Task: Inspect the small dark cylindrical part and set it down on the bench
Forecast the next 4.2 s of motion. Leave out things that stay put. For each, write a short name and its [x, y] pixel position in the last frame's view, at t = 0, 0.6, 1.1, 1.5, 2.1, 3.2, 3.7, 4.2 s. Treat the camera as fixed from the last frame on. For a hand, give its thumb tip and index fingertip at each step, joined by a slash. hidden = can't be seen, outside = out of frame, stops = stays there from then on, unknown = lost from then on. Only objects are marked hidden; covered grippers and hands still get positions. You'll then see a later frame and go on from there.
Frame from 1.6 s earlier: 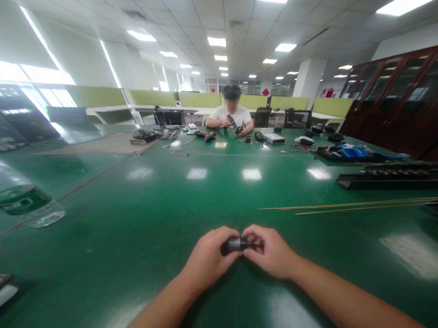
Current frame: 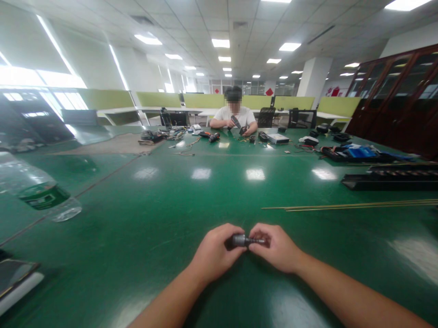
small dark cylindrical metal part with shaft: [241, 241] [239, 238] [238, 236] [236, 235] [230, 228] [175, 232] hidden hidden
left hand: [243, 247]/[245, 238] [243, 245]/[244, 235] [240, 242]/[242, 232] [240, 242]/[241, 231] [233, 234]/[234, 223] [187, 244]/[179, 228] unknown
right hand: [252, 247]/[250, 243] [250, 243]/[251, 243] [250, 239]/[253, 241] [251, 235]/[257, 246] [253, 231]/[260, 248] [249, 236]/[256, 250] [248, 237]/[256, 250] [246, 238]/[252, 248]

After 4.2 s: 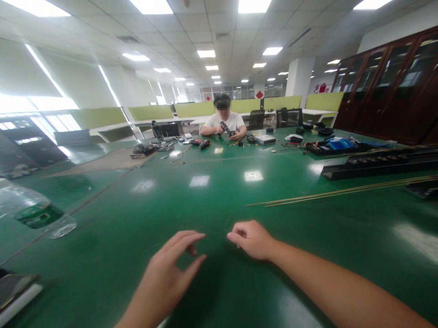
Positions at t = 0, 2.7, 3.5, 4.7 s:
small dark cylindrical metal part with shaft: hidden [156, 242] [225, 231] [227, 227]
left hand: [199, 260]/[201, 239] [176, 245]/[173, 229] [226, 235]/[230, 225] [228, 232]/[230, 217]
right hand: [228, 235]/[234, 244] [227, 249]/[234, 247] [235, 243]/[232, 232] [238, 235]/[236, 218]

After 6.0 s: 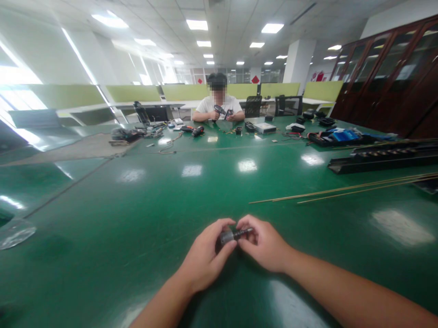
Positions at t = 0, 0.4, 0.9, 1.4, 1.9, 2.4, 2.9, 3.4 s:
small dark cylindrical metal part with shaft: [229, 236] [230, 236] [229, 235] [229, 234] [227, 234] [225, 233] [223, 231] [220, 230]
left hand: [233, 242]/[234, 225] [233, 241]/[234, 227] [233, 240]/[237, 230] [232, 241]/[235, 229] [231, 239]/[234, 228] [229, 238]/[231, 226] [227, 235]/[230, 225] [225, 232]/[228, 224]
right hand: [242, 243]/[237, 233] [238, 245]/[236, 240] [238, 241]/[237, 237] [238, 240]/[238, 237] [238, 238]/[240, 237] [239, 237]/[242, 235] [239, 236]/[242, 234] [240, 233]/[244, 231]

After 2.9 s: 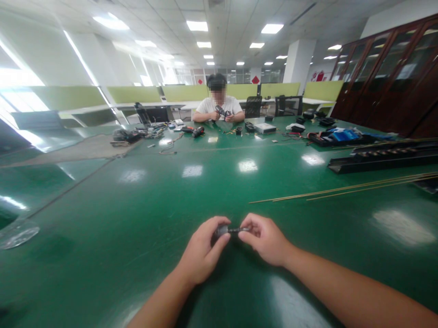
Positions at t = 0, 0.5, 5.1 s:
small dark cylindrical metal part with shaft: [223, 231] [220, 229] [156, 249]
left hand: [228, 234]/[230, 224] [225, 231]/[228, 223] [185, 253]/[178, 234]
right hand: [240, 236]/[242, 233] [241, 233]/[244, 231] [231, 263]/[234, 256]

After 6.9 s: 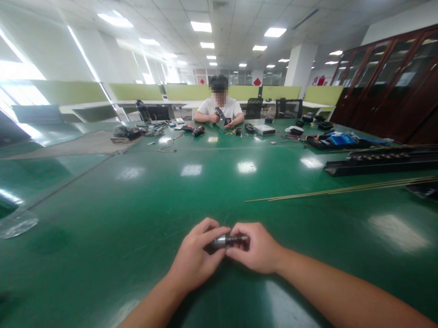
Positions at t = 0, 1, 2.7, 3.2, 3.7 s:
right hand: [229, 253]/[231, 247] [229, 242]/[233, 245] [226, 247]/[230, 248] stops

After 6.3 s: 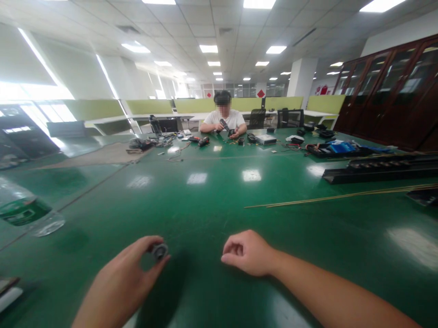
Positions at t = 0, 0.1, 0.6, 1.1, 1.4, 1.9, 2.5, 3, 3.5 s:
small dark cylindrical metal part with shaft: [159, 251] [198, 240] [223, 243] [224, 244] [224, 245] [225, 246] [225, 245] [224, 237] [219, 234]
left hand: [174, 252]/[175, 240] [193, 246]/[197, 235] [226, 249]/[229, 237] [227, 250]/[231, 239] [226, 251]/[231, 242] [224, 249]/[228, 241] [222, 249]/[229, 242] [221, 242]/[225, 229] [223, 239]/[227, 227]
right hand: [223, 261]/[225, 259] [224, 259]/[226, 255] [236, 255]/[234, 252] [236, 256]/[235, 253] [231, 259]/[235, 253] [227, 260]/[234, 252] [226, 262]/[233, 252] [226, 250]/[232, 253] [230, 236]/[231, 229]

